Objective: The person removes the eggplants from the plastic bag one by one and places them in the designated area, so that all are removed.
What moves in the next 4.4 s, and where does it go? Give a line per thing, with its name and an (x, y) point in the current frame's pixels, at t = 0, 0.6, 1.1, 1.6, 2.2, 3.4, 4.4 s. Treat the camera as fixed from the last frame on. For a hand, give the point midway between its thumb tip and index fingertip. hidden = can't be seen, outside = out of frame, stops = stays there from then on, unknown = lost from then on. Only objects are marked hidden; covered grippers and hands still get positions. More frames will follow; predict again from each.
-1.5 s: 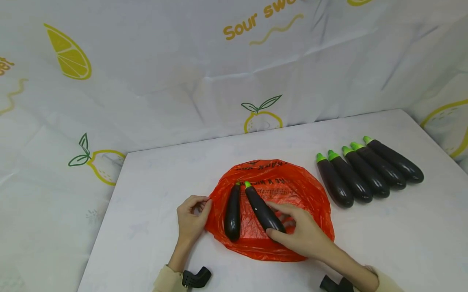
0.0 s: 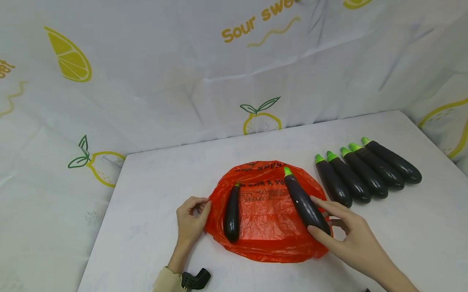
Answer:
dark purple eggplant with green stem: (306, 205) (320, 204) (341, 211) (352, 220) (378, 238) (384, 243) (382, 238)
right hand: (314, 215) (330, 215) (351, 224) (364, 232) (390, 249) (397, 254) (394, 248)

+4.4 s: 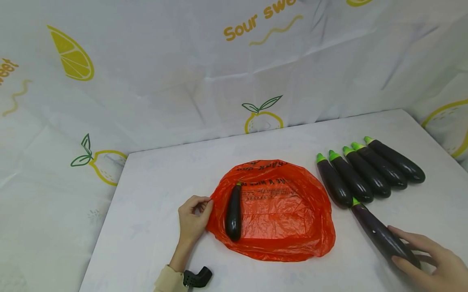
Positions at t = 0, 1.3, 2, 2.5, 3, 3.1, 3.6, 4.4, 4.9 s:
right hand: (397, 248) (395, 232) (364, 232) (337, 225) (306, 219) (298, 218) (271, 213) (241, 215) (237, 214)

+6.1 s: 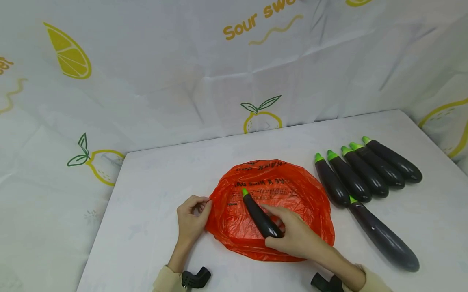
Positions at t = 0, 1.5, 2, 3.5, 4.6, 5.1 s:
dark purple eggplant with green stem: (262, 218) (264, 216) (279, 217) (350, 205) (420, 227) hidden
right hand: (267, 224) (270, 223) (284, 224) (360, 213) (434, 231) unknown

